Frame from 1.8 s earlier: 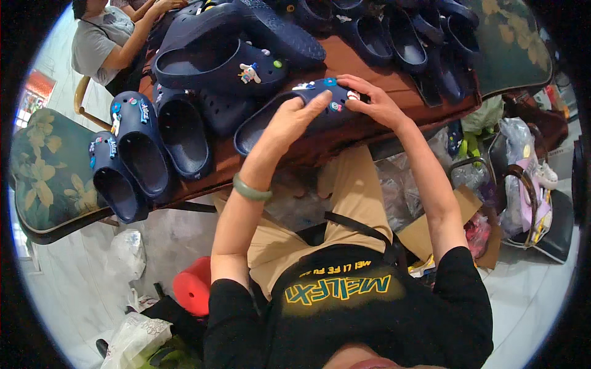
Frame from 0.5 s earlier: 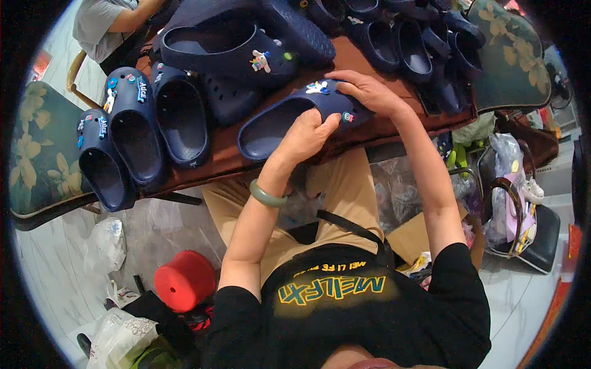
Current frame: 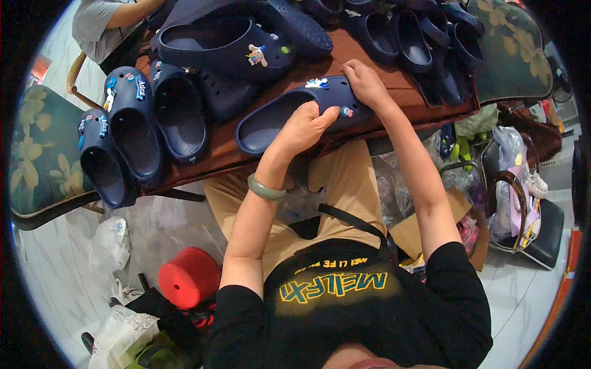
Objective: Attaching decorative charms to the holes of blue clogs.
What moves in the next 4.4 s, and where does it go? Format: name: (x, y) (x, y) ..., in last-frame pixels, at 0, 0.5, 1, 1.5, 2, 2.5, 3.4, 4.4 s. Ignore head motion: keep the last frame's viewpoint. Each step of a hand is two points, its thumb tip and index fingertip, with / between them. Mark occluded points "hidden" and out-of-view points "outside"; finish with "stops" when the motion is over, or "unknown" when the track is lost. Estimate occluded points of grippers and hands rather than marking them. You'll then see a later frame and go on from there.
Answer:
white cartoon character charm: (317, 83) (316, 86) (305, 70) (350, 61) (355, 61) (355, 61) (349, 62) (338, 83)
small round pink and blue charm: (347, 112) (349, 116) (346, 112) (341, 98) (335, 98) (330, 98) hidden hidden
left hand: (336, 108)/(337, 110) (337, 114)/(333, 118) (335, 108)/(331, 115) (333, 95)/(333, 88) (328, 99)/(331, 90) (317, 106)/(322, 98) (325, 88)/(334, 90) (329, 103)/(336, 89)
right hand: (343, 66)/(343, 67) (325, 96)/(309, 77) (305, 67)/(302, 64) (355, 64)/(356, 53) (337, 91)/(336, 89) (335, 98)/(335, 92) (355, 61)/(357, 54) (350, 87)/(342, 77)

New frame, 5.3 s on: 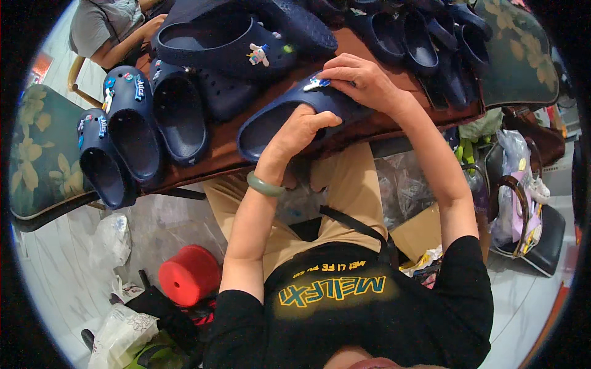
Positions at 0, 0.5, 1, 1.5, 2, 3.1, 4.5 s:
navy blue clog: (303, 115) (302, 114) (310, 118) (310, 117) (313, 117) (307, 103) (298, 105)
white cartoon character charm: (316, 84) (320, 81) (328, 92) (330, 95) (324, 89) (313, 69) (307, 69)
white baseball charm: hidden hidden hidden hidden hidden (376, 68) (334, 90)
left hand: (335, 118)/(339, 101) (333, 114)/(339, 104) (342, 132)/(345, 108) (343, 144)/(343, 122) (339, 134)/(336, 102) (315, 83)/(324, 83) (335, 101)/(337, 89)
right hand: (333, 83)/(324, 75) (340, 85)/(332, 77) (332, 89)/(332, 79) (328, 94)/(318, 70) (325, 90)/(317, 72) (378, 71)/(375, 66) (343, 89)/(348, 81)

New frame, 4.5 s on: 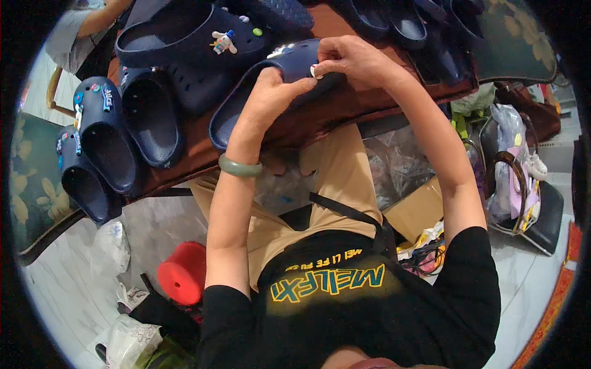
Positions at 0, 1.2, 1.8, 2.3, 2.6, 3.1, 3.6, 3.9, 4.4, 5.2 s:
white cartoon character charm: (281, 51) (289, 49) (290, 51) (288, 50) (289, 51) (293, 51) (288, 50) (292, 53) (294, 53) (297, 58)
white baseball charm: (315, 71) (324, 74) (328, 77) (326, 73) (327, 78) (331, 82) (325, 75) (327, 81) (329, 80) (332, 85)
blue flower charm: hidden (344, 52) (337, 62) (338, 57) (340, 60) (342, 65) (339, 61) (342, 67) stops
small round pink and blue charm: hidden hidden (354, 42) hidden hidden hidden hidden (358, 43) (347, 37) (334, 46)
left hand: (316, 83)/(317, 69) (319, 88)/(320, 67) (321, 93)/(323, 75) (320, 89)/(324, 70) (321, 95)/(325, 75) (323, 100)/(324, 82) (320, 90)/(322, 73) (322, 96)/(327, 79) (322, 95)/(327, 79) (323, 99)/(321, 93)
right hand: (325, 69)/(331, 60) (350, 55)/(348, 47) (365, 83)/(342, 64) (345, 57)/(347, 56) (345, 63)/(345, 52) (339, 68)/(342, 41) (353, 55)/(344, 46) (363, 41)/(363, 39) (347, 39)/(346, 33) (332, 66)/(314, 54)

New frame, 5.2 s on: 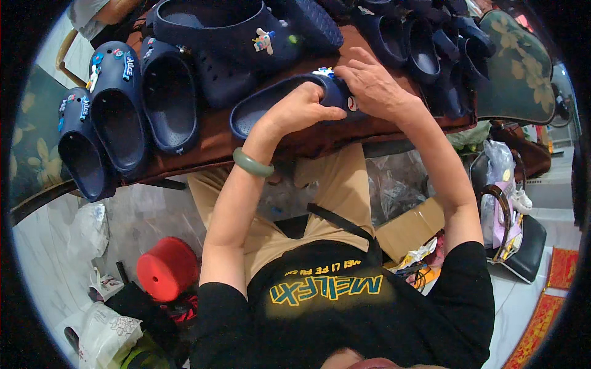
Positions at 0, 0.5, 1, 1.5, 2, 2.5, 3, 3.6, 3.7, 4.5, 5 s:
navy blue clog: (299, 104) (303, 101) (307, 107) (285, 93) (146, 71) (160, 75) (161, 74) (127, 74) (121, 65) (135, 58) (135, 58)
white cartoon character charm: (324, 72) (326, 70) (333, 73) (250, 67) (115, 63) (131, 65) (125, 71) hidden hidden hidden hidden
white baseball charm: (352, 103) (353, 104) (356, 110) (314, 118) (160, 28) (170, 28) (162, 31) hidden hidden hidden hidden
blue flower charm: (368, 92) (368, 94) (373, 101) (344, 75) (145, 13) (152, 17) (146, 18) hidden hidden hidden hidden
small round pink and blue charm: (358, 68) (349, 74) (354, 78) (290, 48) (117, 37) (128, 43) (123, 46) hidden hidden hidden hidden
left hand: (342, 115)/(339, 109) (344, 116)/(346, 106) (345, 128)/(346, 112) (307, 139)/(293, 114) (184, 27)/(177, 29) (204, 30)/(190, 42) (187, 38)/(180, 47) (188, 35)/(159, 41) (185, 41)/(155, 44) (339, 111)/(326, 81) (342, 110)/(329, 81)
right hand: (354, 86)/(340, 72) (374, 64)/(367, 60) (374, 74)/(372, 71) (375, 76)/(373, 72) (372, 75)/(370, 73) (372, 76)/(371, 72) (373, 76)/(371, 73) (368, 76)/(365, 72) (367, 75)/(365, 71) (372, 77)/(371, 75) (446, 30)/(452, 32)

